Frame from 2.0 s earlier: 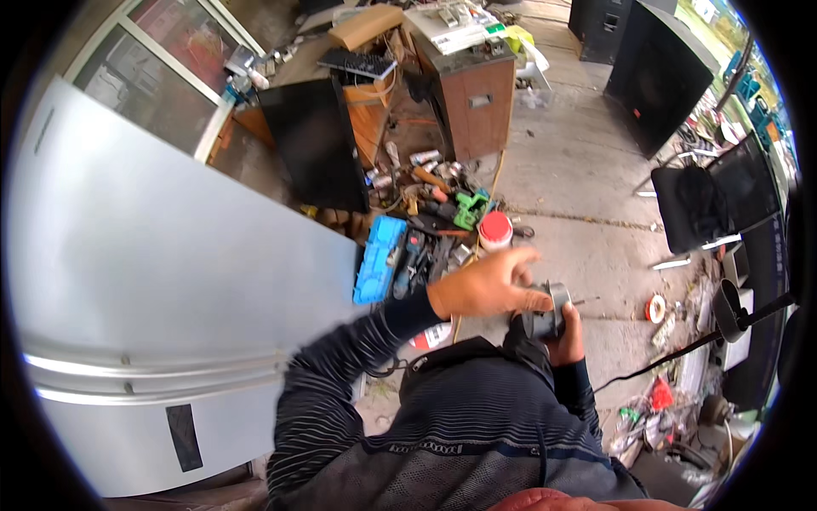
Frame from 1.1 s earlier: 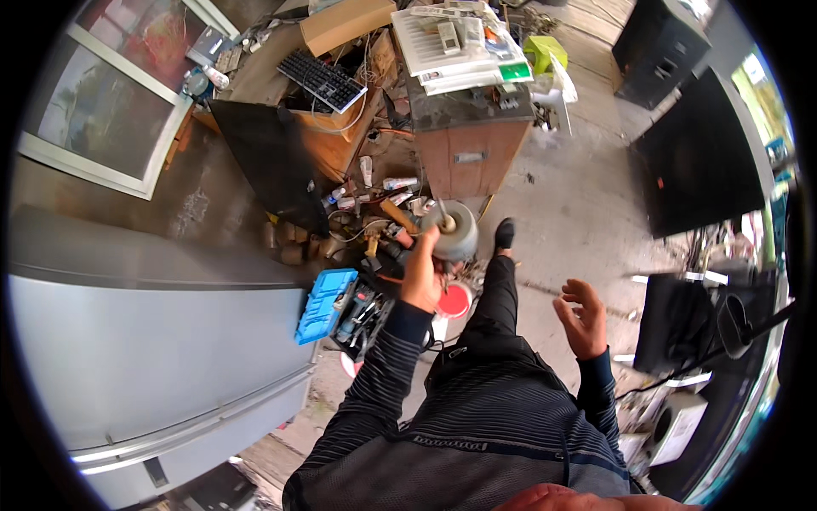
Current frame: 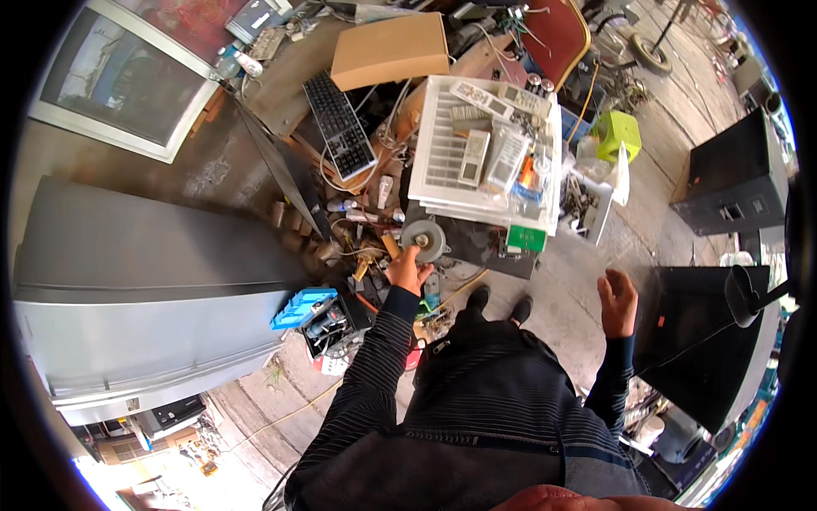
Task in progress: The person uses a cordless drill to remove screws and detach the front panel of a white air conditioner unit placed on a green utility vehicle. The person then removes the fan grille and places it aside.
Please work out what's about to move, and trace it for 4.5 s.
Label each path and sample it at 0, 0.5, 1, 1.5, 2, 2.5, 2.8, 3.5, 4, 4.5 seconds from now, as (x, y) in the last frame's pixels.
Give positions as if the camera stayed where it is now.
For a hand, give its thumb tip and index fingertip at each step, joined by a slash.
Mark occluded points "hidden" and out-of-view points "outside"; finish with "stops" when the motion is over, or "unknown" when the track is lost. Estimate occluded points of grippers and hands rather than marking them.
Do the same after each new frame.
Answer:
left hand: (415, 246)/(418, 245) (424, 248)/(406, 236) (420, 232)/(418, 225) (427, 226)/(421, 231) (422, 232)/(423, 226) (430, 242)/(415, 229) (420, 249)/(409, 238) (421, 256)/(411, 246) (431, 253)/(403, 223) (437, 249)/(411, 209)
right hand: (602, 279)/(607, 271) (662, 222)/(655, 222) (708, 381)/(680, 357) unknown

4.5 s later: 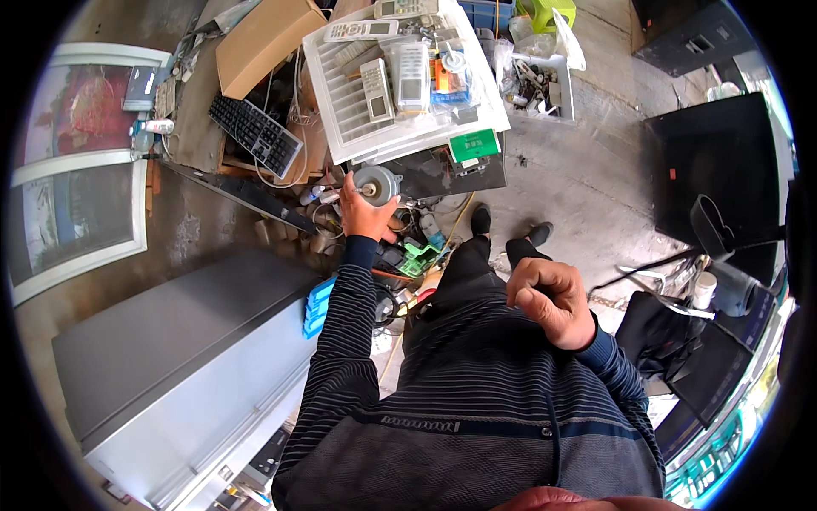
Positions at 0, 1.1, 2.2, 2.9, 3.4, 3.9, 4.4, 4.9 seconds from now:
small grey electric motor: (374, 187) (604, 342) (564, 437) (484, 493) (430, 502) (390, 507) (354, 509) outside
left hand: (394, 197)/(350, 172) (612, 336)/(602, 325) (576, 434)/(569, 419) (496, 501)/(488, 484) (438, 510)/(428, 500) outside/(390, 504) outside/(353, 506) outside/(341, 510)
right hand: (519, 294)/(525, 302) (600, 376)/(614, 338) (550, 458)/(565, 432) (462, 499)/(485, 492) (413, 499)/(432, 502) (367, 501)/(373, 496) (340, 510)/(343, 509) (332, 510)/(333, 508)

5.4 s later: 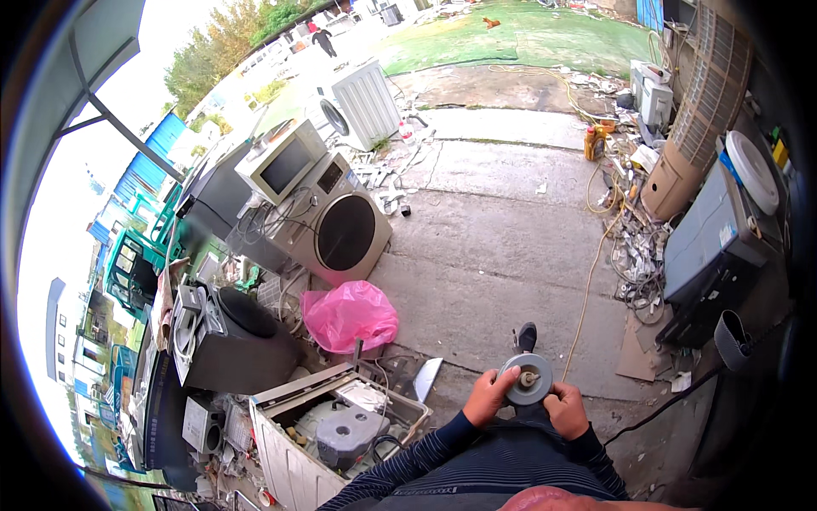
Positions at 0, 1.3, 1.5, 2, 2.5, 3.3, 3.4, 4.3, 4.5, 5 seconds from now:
small grey electric motor: (526, 378) (477, 86) (464, 75) (439, 51) (435, 33) (397, 33) (394, 31) (350, 44) (343, 44) (325, 53)
left hand: (514, 367)/(514, 379) (468, 82)/(477, 91) (455, 70)/(465, 77) (431, 49)/(438, 53) (430, 29)/(431, 37) (393, 32)/(396, 36) (390, 28)/(393, 33) (345, 43)/(350, 45) (339, 44)/(344, 45) (321, 53)/(325, 55)
right hand: (546, 397)/(541, 401) (489, 88)/(489, 90) (476, 76)/(479, 78) (449, 49)/(451, 51) (440, 33)/(438, 35) (402, 32)/(402, 32) (400, 29)/(399, 30) (350, 15)/(350, 17) (342, 35)/(343, 36) (336, 50)/(337, 51)

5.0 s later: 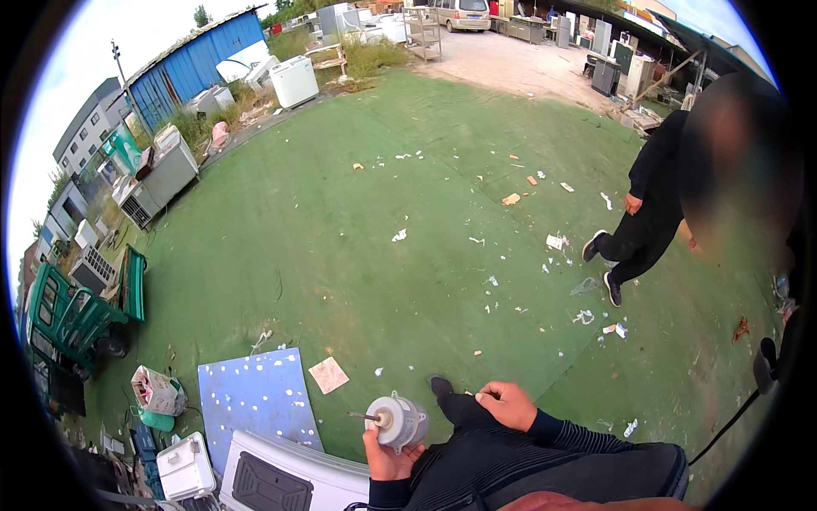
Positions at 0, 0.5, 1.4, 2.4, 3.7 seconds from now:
small grey electric motor: (397, 422) (309, 312) (210, 213) (160, 202) (121, 222)
left hand: (367, 425)/(398, 413) (285, 313)/(310, 311) (199, 211)/(213, 213) (154, 203)/(162, 211) (117, 223)/(124, 224)
right hand: (480, 396)/(482, 398) (379, 299)/(385, 306) (219, 207)/(227, 218) (160, 191)/(163, 204) (132, 204)/(134, 208)

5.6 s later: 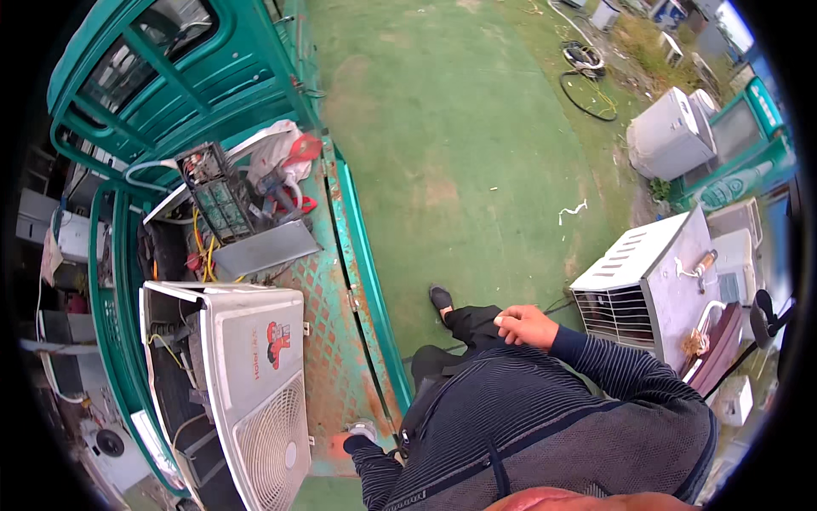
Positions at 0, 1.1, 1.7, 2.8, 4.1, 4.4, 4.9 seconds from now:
cordless drill with long bit: hidden hidden (373, 162) (543, 379) (420, 495) outside outside
left hand: (334, 416)/(336, 414) (264, 179)/(267, 201) (377, 120)/(385, 134) (412, 489)/(403, 457) outside (322, 510)/(325, 510) outside
right hand: (499, 320)/(498, 324) (483, 180)/(485, 199) (511, 171)/(507, 186) (527, 383)/(501, 382) (422, 503)/(407, 499) outside outside

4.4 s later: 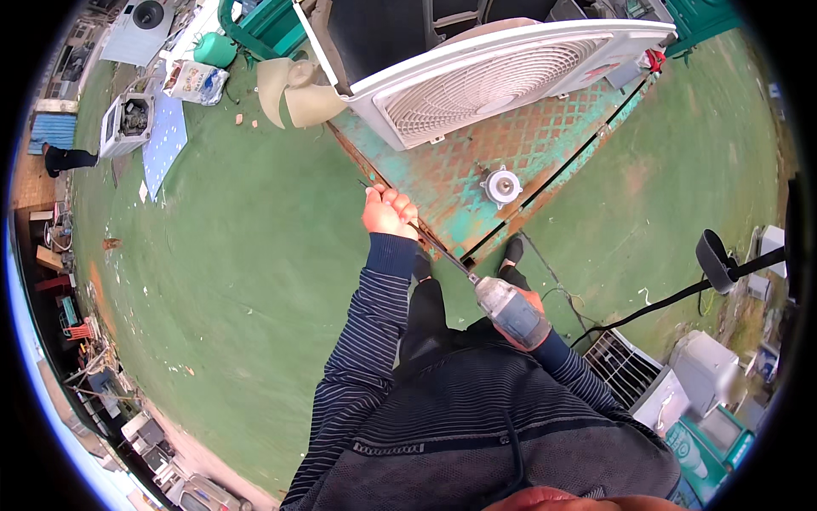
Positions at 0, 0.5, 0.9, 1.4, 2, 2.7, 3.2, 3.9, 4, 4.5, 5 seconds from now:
cordless drill with long bit: (512, 313) (455, 341) (376, 344) (266, 307) (232, 186) (220, 152) (217, 149) (212, 148) (213, 148) (239, 170) (261, 137)
left hand: (367, 188)/(381, 190) (369, 169)/(388, 174) (359, 134)/(368, 132) (336, 102)/(342, 97) (353, 54)/(361, 54) (350, 51)/(365, 54) (359, 48)/(357, 54) (353, 51)/(355, 60) (356, 50)/(358, 58) (353, 85)/(351, 94) (375, 84)/(378, 89)
right hand: (489, 311)/(490, 290) (430, 339)/(441, 323) (368, 330)/(385, 319) (270, 287)/(280, 285) (220, 181)/(231, 177) (227, 149)/(234, 150) (225, 145)/(232, 146) (217, 142)/(228, 143) (216, 144)/(228, 144) (231, 154)/(242, 156) (260, 132)/(265, 127)

